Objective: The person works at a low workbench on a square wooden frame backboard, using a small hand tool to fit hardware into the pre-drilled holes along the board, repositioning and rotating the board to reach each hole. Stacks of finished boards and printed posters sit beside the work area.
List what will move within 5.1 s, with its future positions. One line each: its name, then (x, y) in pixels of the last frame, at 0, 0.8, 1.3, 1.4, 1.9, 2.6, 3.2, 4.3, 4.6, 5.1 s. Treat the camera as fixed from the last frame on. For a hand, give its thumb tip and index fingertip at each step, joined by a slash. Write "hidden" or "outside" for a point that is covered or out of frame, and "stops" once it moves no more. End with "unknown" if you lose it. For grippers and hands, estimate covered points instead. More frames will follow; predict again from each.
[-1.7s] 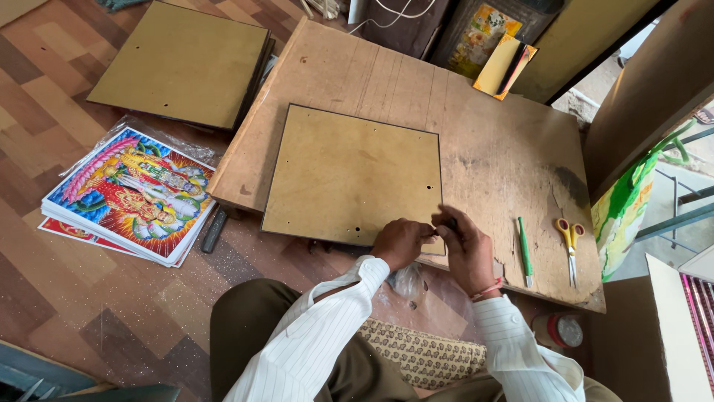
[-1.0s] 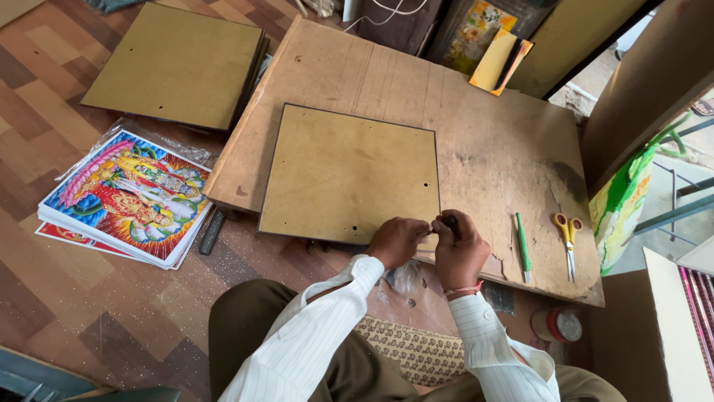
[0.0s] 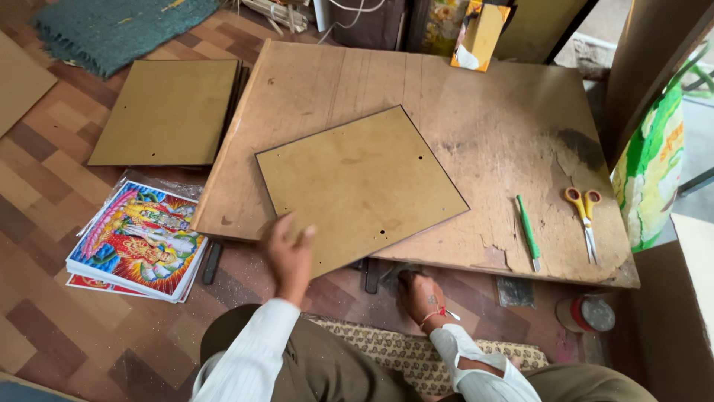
tan frame backboard with dark edges: (359, 188) (367, 188) (373, 178) (373, 178) (373, 175) (372, 174) (375, 182) stops
small black-handled screwdriver: hidden hidden (426, 280) (426, 283) (417, 294) (405, 291) (393, 296) stops
left hand: (313, 228)/(296, 215) (345, 263)/(338, 258) (372, 264)/(365, 257) (372, 262)/(366, 256) (376, 256)/(370, 253) (368, 273)/(371, 270) (366, 260)/(369, 260) (371, 261)/(374, 259) stops
right hand: (396, 278)/(396, 273) (394, 283)/(393, 267) (412, 276)/(413, 274) (409, 277)/(409, 276) (407, 284)/(404, 287) (391, 281)/(387, 285) (376, 292)/(377, 288) stops

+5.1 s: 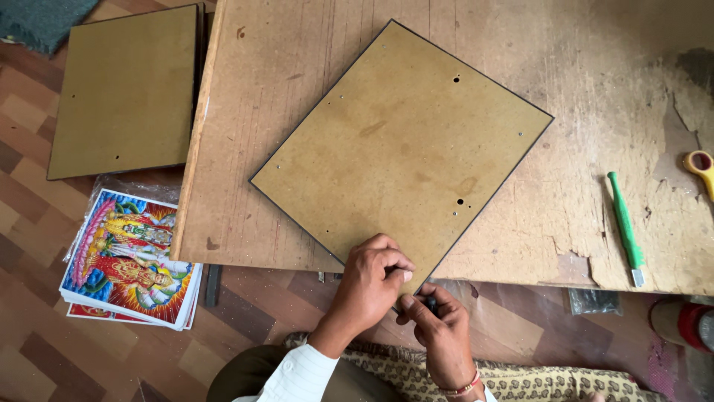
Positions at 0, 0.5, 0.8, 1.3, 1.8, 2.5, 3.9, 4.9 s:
tan frame backboard with dark edges: (398, 162) (394, 151) stops
small black-handled screwdriver: (431, 305) (439, 295) (481, 302) (455, 243) (451, 246) stops
left hand: (405, 271)/(408, 269) (413, 252)/(413, 248) (419, 245)/(418, 241) stops
right hand: (408, 300)/(408, 295) (417, 276)/(416, 270) (484, 271)/(488, 240) (450, 239)/(460, 205) (440, 245)/(470, 205) (436, 247)/(459, 210) (441, 251)/(468, 219) (436, 247)/(461, 219)

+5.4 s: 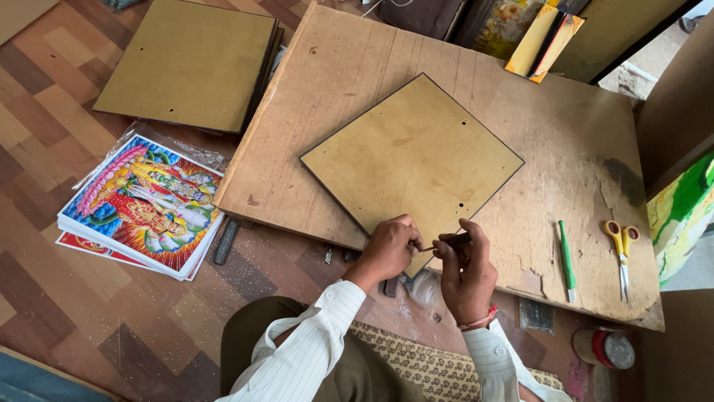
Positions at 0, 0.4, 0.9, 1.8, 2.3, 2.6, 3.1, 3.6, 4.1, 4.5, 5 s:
small black-handled screwdriver: (450, 242) (450, 232) (446, 222) (449, 222) (450, 223) (448, 229) (456, 219) (457, 218) (455, 218) (460, 221) (458, 224)
left hand: (414, 248)/(419, 248) (433, 250)/(433, 240) (431, 242)/(429, 238) (435, 246)/(432, 240) (435, 247)/(432, 240) (436, 247)/(431, 244) (435, 247)/(431, 243) (435, 247)/(429, 244) (435, 245)/(430, 243) (438, 245)/(434, 240) (437, 243)/(435, 241)
right hand: (444, 243)/(463, 221) (443, 235)/(458, 215) (444, 223)/(448, 198) (437, 225)/(455, 202) (434, 220)/(452, 207) (443, 226)/(453, 202) (443, 222)/(455, 204) (442, 215)/(463, 214) (460, 220)/(457, 200) (451, 219)/(464, 216) (455, 225)/(462, 205)

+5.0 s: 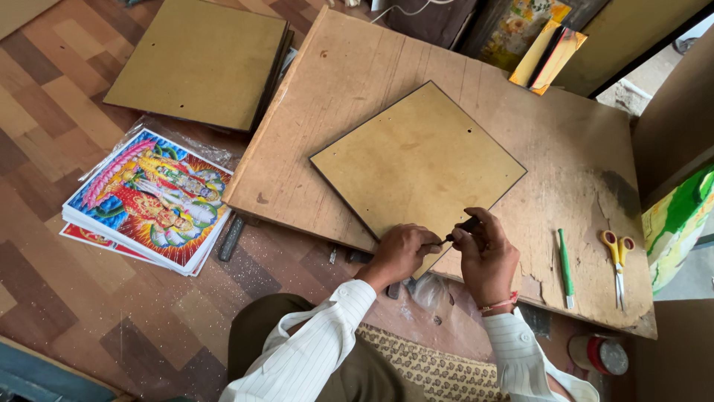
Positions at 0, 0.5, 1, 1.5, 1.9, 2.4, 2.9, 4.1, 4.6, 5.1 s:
right hand: (459, 230)/(467, 210) (451, 232)/(467, 224) (446, 233)/(464, 228) (445, 227)/(462, 223) (446, 229)/(462, 227) (450, 232)/(466, 232) (452, 235)/(454, 225) (454, 241)/(452, 219) (452, 240)/(458, 235) (454, 237)/(457, 224)

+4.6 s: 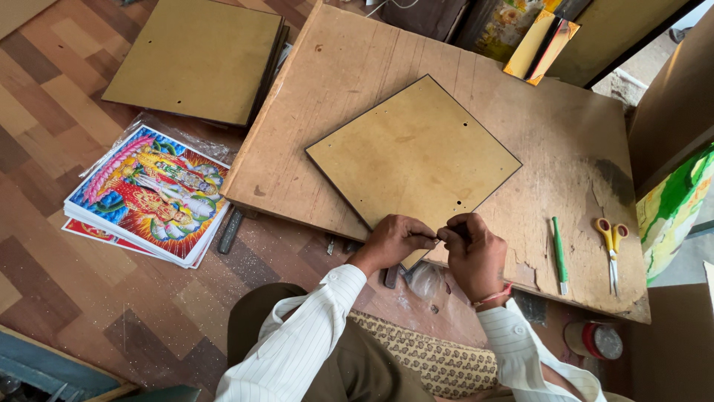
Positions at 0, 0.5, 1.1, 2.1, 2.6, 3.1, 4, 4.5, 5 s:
small black-handled screwdriver: (455, 230) (456, 224) (458, 228) (448, 230) (449, 231) (494, 249) (506, 249) (438, 289) (418, 282)
left hand: (433, 245)/(433, 237) (433, 241)/(431, 235) (432, 241)/(433, 233) (422, 217)/(427, 213) (422, 214)/(426, 210) (360, 170)/(357, 163) (350, 227)/(337, 221) (400, 250)/(409, 246) (411, 249)/(409, 246)
right hand: (446, 229)/(452, 224) (448, 226)/(451, 213) (439, 223)/(454, 227) (441, 225)/(448, 219) (441, 225)/(451, 218) (480, 243)/(481, 237) (492, 244)/(492, 235) (434, 285)/(431, 274) (411, 280)/(411, 267)

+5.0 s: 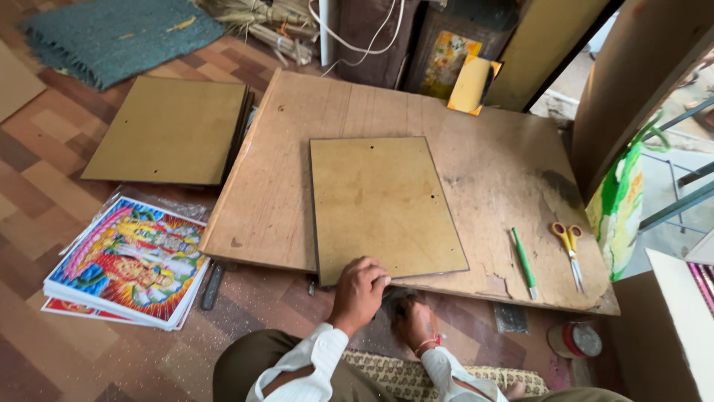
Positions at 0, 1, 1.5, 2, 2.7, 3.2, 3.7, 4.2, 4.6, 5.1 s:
small black-handled screwdriver: (400, 310) hidden hidden hidden (417, 327) (414, 330) (410, 324) (411, 332) (441, 264) (430, 256)
left hand: (386, 278)/(384, 276) (382, 259)/(375, 259) (414, 277)/(410, 272) (413, 291)/(413, 288) (378, 258)/(379, 255) (383, 258)/(381, 256) (386, 256)/(384, 251) (383, 256)/(384, 251) (386, 255)/(386, 253) (390, 257)/(389, 256)
right hand: (394, 310)/(392, 296) (409, 314)/(406, 295) unknown

